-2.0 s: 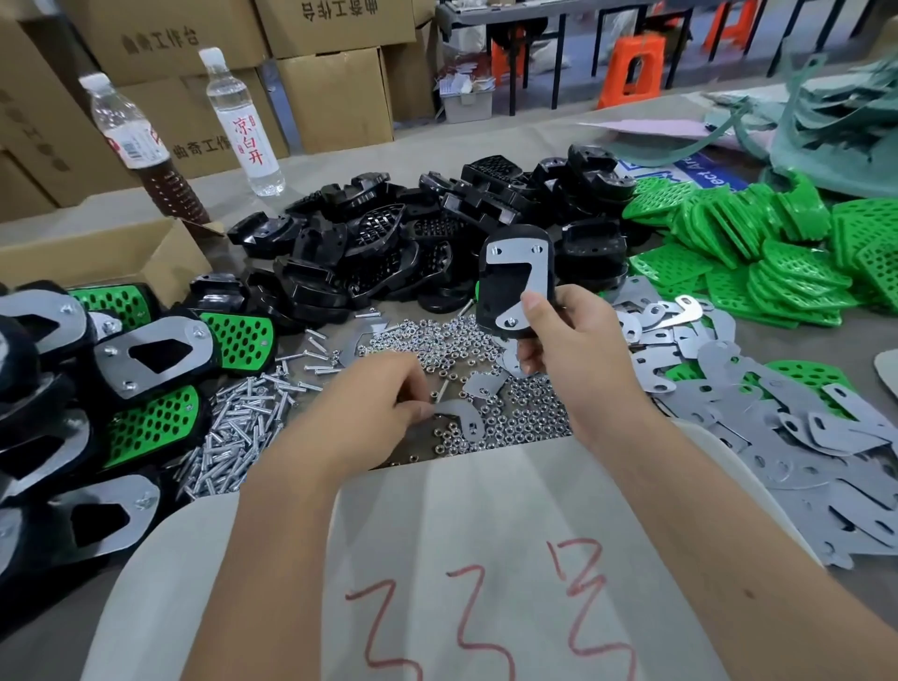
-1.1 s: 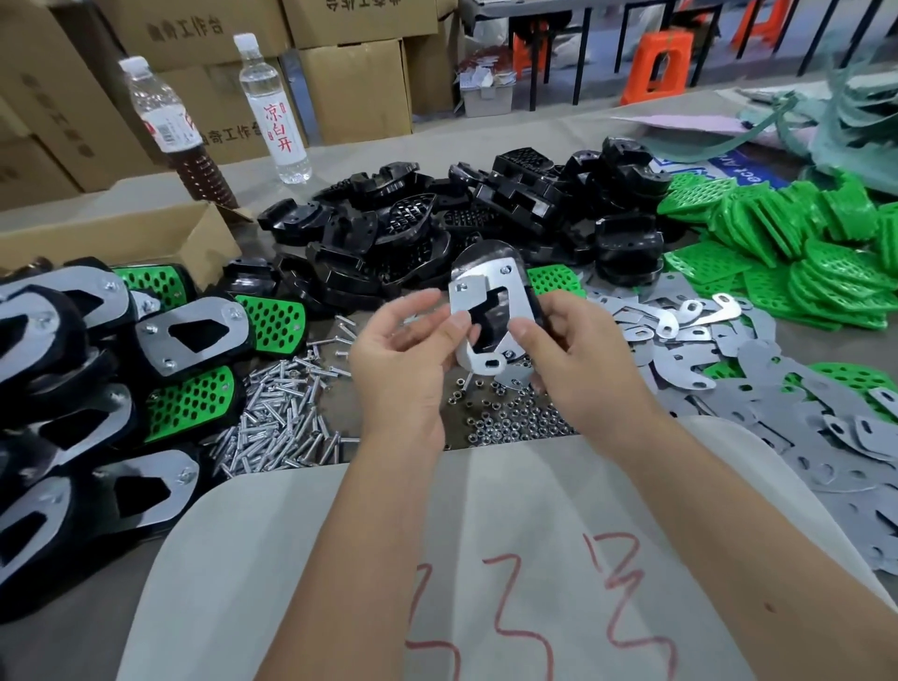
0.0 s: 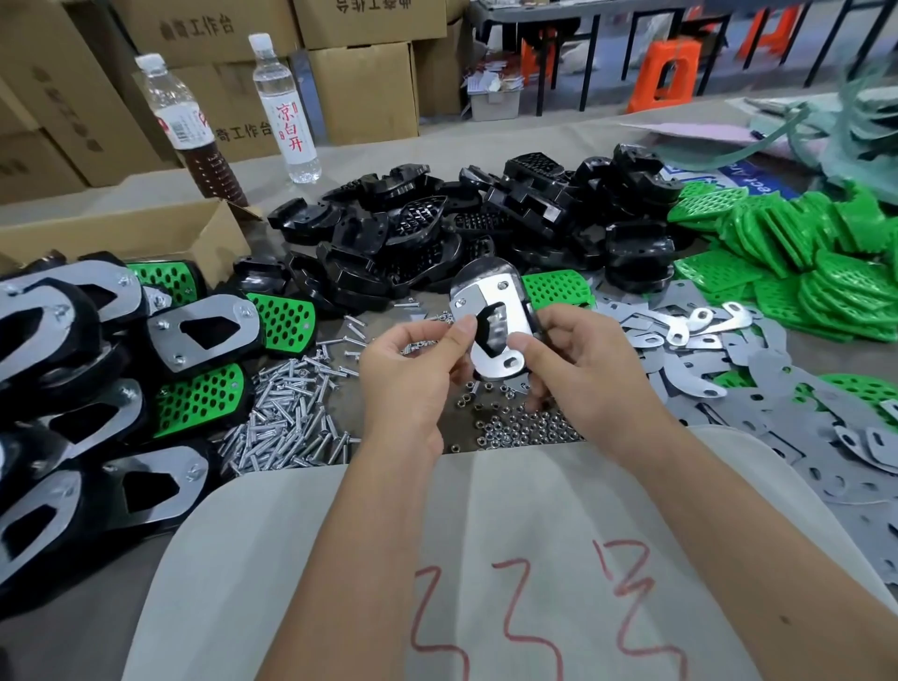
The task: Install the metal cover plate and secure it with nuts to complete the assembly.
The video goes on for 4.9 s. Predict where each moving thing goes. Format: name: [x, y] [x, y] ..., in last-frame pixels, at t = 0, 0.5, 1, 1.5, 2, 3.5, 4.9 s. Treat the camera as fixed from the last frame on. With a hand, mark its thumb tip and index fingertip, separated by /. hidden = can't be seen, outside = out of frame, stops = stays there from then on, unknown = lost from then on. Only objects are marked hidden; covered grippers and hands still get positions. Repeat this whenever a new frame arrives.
black plastic pedal assembly: [492, 316] [491, 322] [485, 322] [489, 298] [487, 297] [519, 325] [451, 335]
curved metal cover plate: [471, 337] [472, 341] [468, 339] [468, 312] [467, 311] [497, 345] [437, 356]
left hand: [473, 323]/[455, 335] [471, 321]/[438, 317] [475, 323]/[475, 319] [487, 327]/[484, 316] [492, 322]/[480, 312] [497, 326]/[504, 312] [449, 316]/[441, 317]
right hand: [512, 336]/[526, 350] [518, 329]/[521, 354] [509, 345]/[501, 352] [510, 343]/[500, 316] [513, 339]/[500, 313] [532, 323]/[530, 303] [520, 387]/[525, 389]

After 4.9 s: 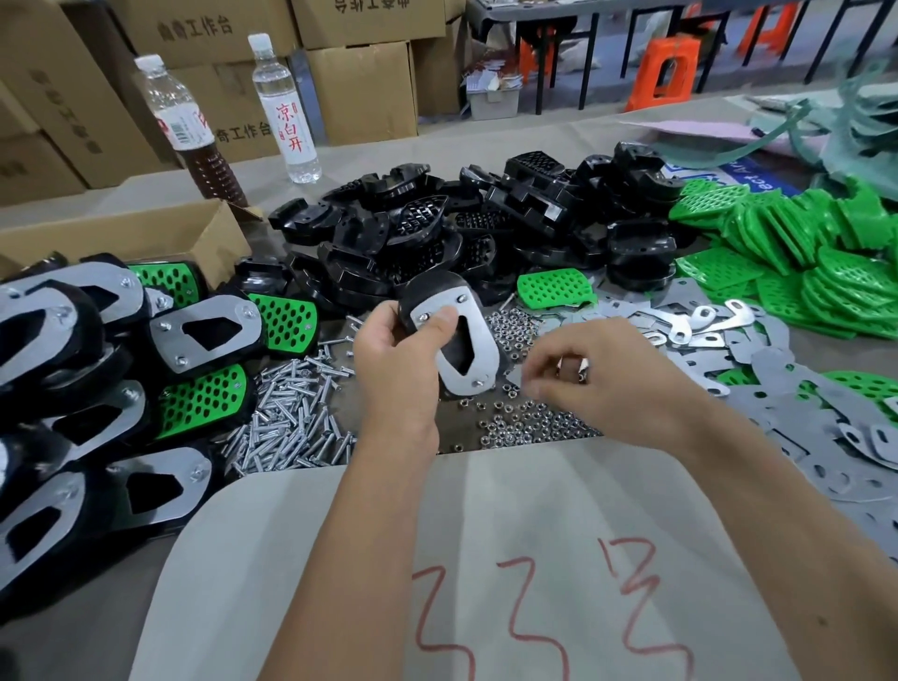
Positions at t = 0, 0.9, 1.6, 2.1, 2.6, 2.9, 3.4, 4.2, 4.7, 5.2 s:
black plastic pedal assembly: [453, 334] [470, 364] [479, 375] [479, 375] [481, 377] stops
curved metal cover plate: [439, 355] [449, 375] [457, 386] [455, 387] [456, 386] [456, 389] [459, 389] stops
small steel nut: hidden [532, 320] [504, 341] [504, 346] [505, 347] [509, 353] [512, 357] [509, 353] stops
left hand: [451, 316]/[443, 316] [477, 342]/[478, 331] [493, 349]/[494, 342] [492, 349]/[493, 342] [494, 350]/[494, 338] [496, 354]/[496, 351] [501, 358]/[504, 348] [499, 357]/[498, 351] stops
right hand: [523, 386]/[527, 388] [523, 331]/[529, 313] [505, 352]/[508, 337] [508, 349]/[502, 337] [505, 352]/[513, 341] [512, 357]/[502, 345] [509, 367]/[522, 357] [512, 357]/[511, 351] [509, 353]/[516, 350] [502, 364]/[522, 355]

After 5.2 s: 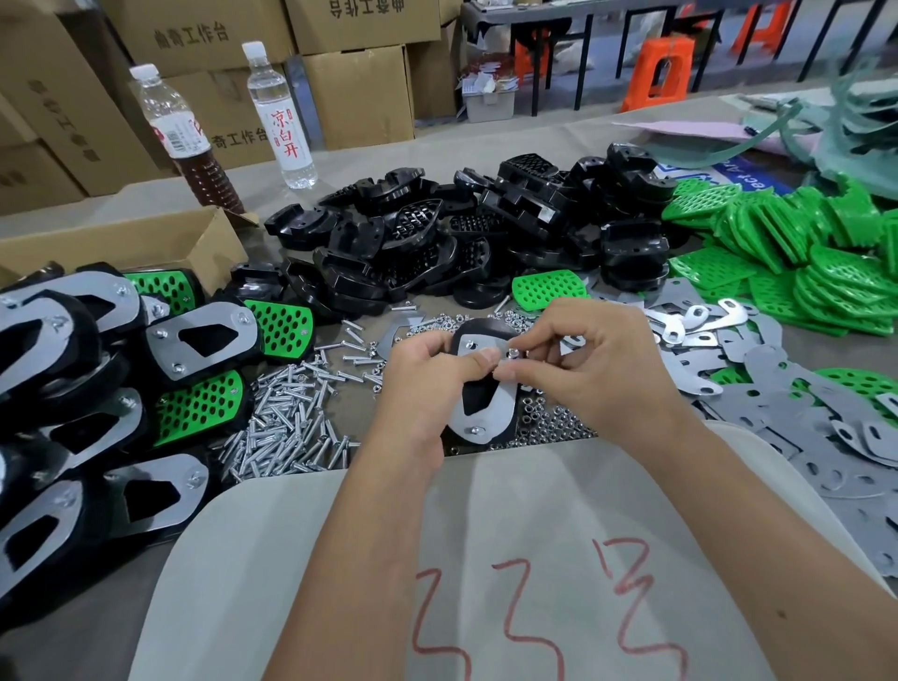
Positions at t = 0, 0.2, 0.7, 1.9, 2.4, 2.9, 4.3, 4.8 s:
black plastic pedal assembly: [480, 385] [473, 373] [461, 365] [474, 383] [450, 362] [440, 349] [478, 398] [481, 400]
curved metal cover plate: [459, 393] [452, 384] [441, 378] [454, 402] [435, 381] [429, 362] [451, 397] [453, 399]
small steel nut: [507, 352] [498, 342] [482, 331] hidden [465, 332] [451, 318] [520, 386] [523, 389]
left hand: [495, 358]/[487, 358] [485, 347]/[486, 345] [471, 340]/[473, 339] [485, 358]/[481, 358] [457, 336]/[452, 344] [436, 344]/[438, 337] [481, 370]/[489, 380] [483, 373]/[485, 386]
right hand: [495, 366]/[515, 357] [502, 345]/[522, 352] [551, 295]/[587, 369] [511, 353]/[504, 301] [507, 375]/[517, 353] [498, 426]/[504, 422] [502, 351]/[495, 349] [498, 360]/[494, 354]

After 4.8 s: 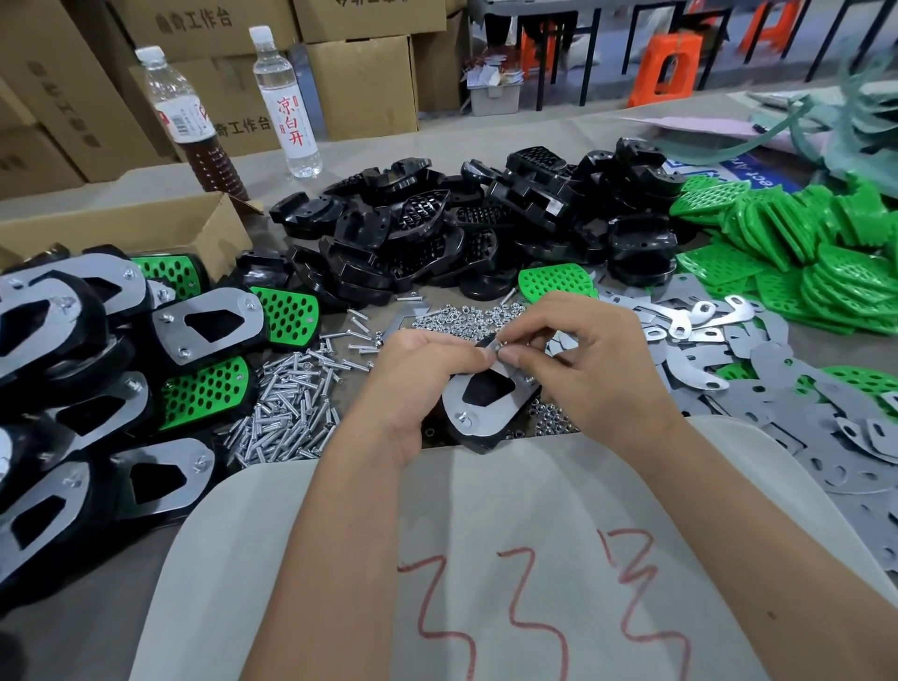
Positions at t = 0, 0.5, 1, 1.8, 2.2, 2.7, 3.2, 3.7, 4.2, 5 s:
black plastic pedal assembly: [487, 390] [488, 393] [488, 393] [488, 401] [492, 396] [487, 387] [493, 384] [480, 391] [496, 320] [508, 312]
small steel nut: [529, 381] [531, 386] [531, 389] [534, 398] [537, 391] [531, 378] [534, 370] [518, 382] hidden hidden
small steel nut: [500, 348] [497, 351] [497, 352] [500, 360] [496, 357] [498, 349] [502, 345] [493, 347] [515, 312] [528, 300]
left hand: [489, 363]/[491, 377] [494, 366]/[498, 371] [492, 364]/[503, 366] [486, 371]/[492, 376] [481, 371]/[498, 372] [476, 356]/[486, 358] [480, 357]/[493, 361] [474, 359]/[471, 377] [495, 316]/[495, 299] [504, 313]/[495, 290]
right hand: [505, 351]/[502, 344] [501, 352]/[508, 350] [500, 358]/[505, 353] [511, 363]/[505, 361] [495, 359]/[505, 350] [505, 350]/[495, 328] [533, 318]/[533, 340] [504, 342]/[497, 342] [523, 306]/[525, 327] [536, 292]/[541, 318]

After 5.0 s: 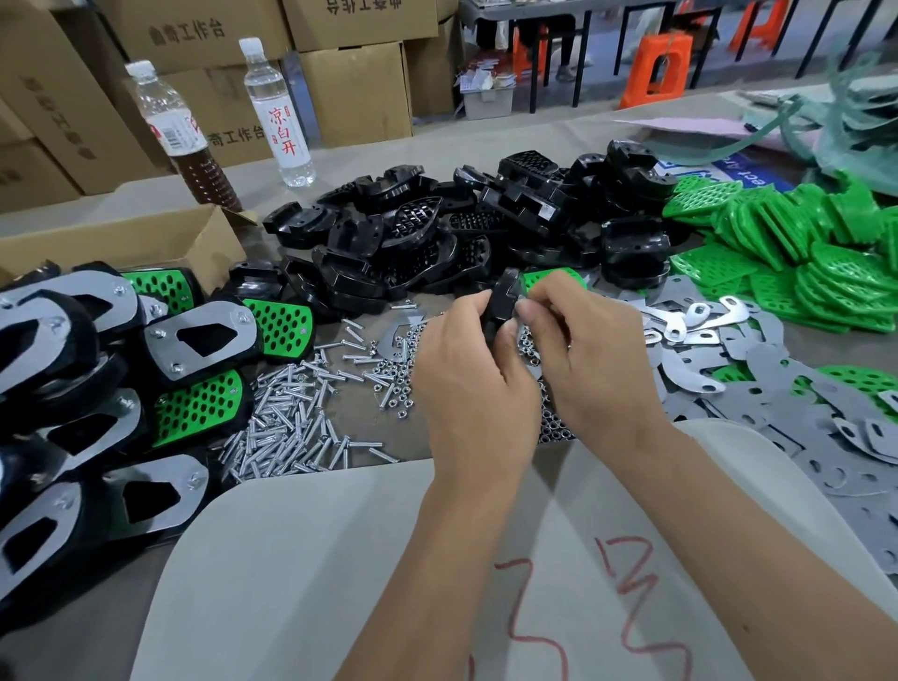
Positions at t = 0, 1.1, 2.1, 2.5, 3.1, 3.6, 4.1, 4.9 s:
black plastic pedal assembly: [501, 320] [504, 341] [500, 350] [433, 332] [500, 393] [494, 404] stops
curved metal cover plate: hidden hidden [494, 359] [422, 348] [479, 393] [467, 400] stops
small steel nut: [521, 307] [515, 322] [502, 323] [414, 308] hidden hidden hidden hidden
small steel nut: hidden hidden hidden hidden [501, 344] [495, 367] [503, 357] [492, 357]
left hand: [496, 321]/[487, 298] [501, 326]/[505, 317] [480, 326]/[491, 316] [417, 327]/[423, 317] [486, 371]/[485, 380] [492, 374]/[495, 382] [488, 375]/[488, 379] [485, 373]/[479, 384]
right hand: [528, 300]/[534, 325] [525, 329]/[519, 321] [532, 318]/[529, 318] [519, 386]/[537, 387] [504, 349]/[505, 334] [504, 374]/[494, 364] [513, 349]/[504, 313] [500, 357]/[495, 358]

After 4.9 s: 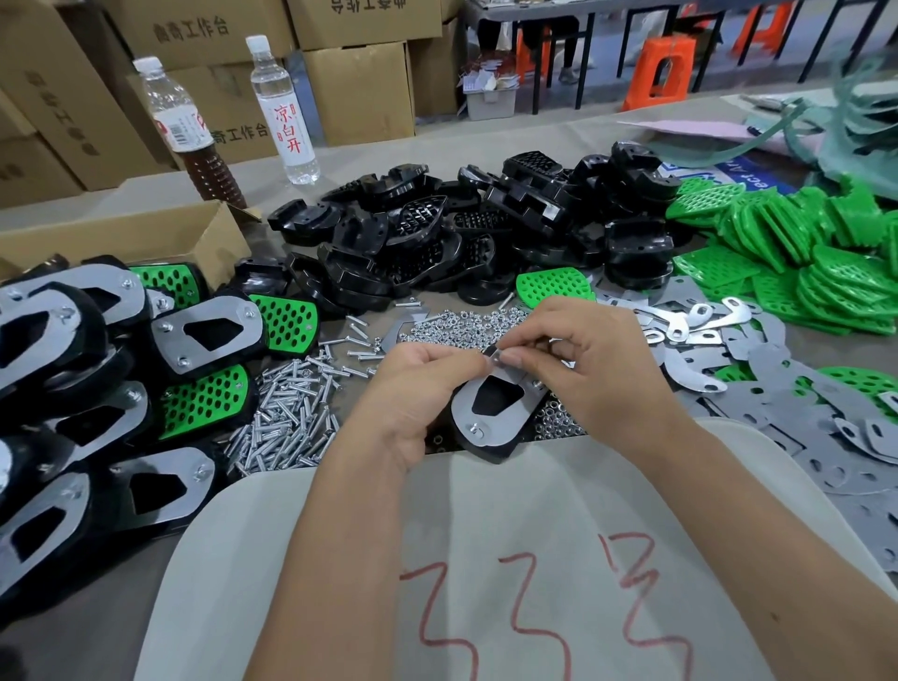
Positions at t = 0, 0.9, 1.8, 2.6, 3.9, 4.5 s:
black plastic pedal assembly: [495, 397] [495, 403] [492, 398] [508, 381] [505, 318] [509, 318]
curved metal cover plate: [467, 395] [465, 399] [464, 394] [489, 387] hidden hidden
small steel nut: [497, 354] [497, 360] [503, 353] [507, 332] hidden hidden
left hand: [490, 370]/[484, 380] [489, 375]/[489, 382] [490, 367]/[493, 376] [505, 351]/[501, 345] [523, 315]/[517, 307] [525, 320]/[523, 305]
right hand: [505, 354]/[500, 355] [502, 358]/[504, 357] [505, 367]/[511, 359] [515, 327]/[527, 338] [529, 296]/[545, 335] [536, 289]/[549, 331]

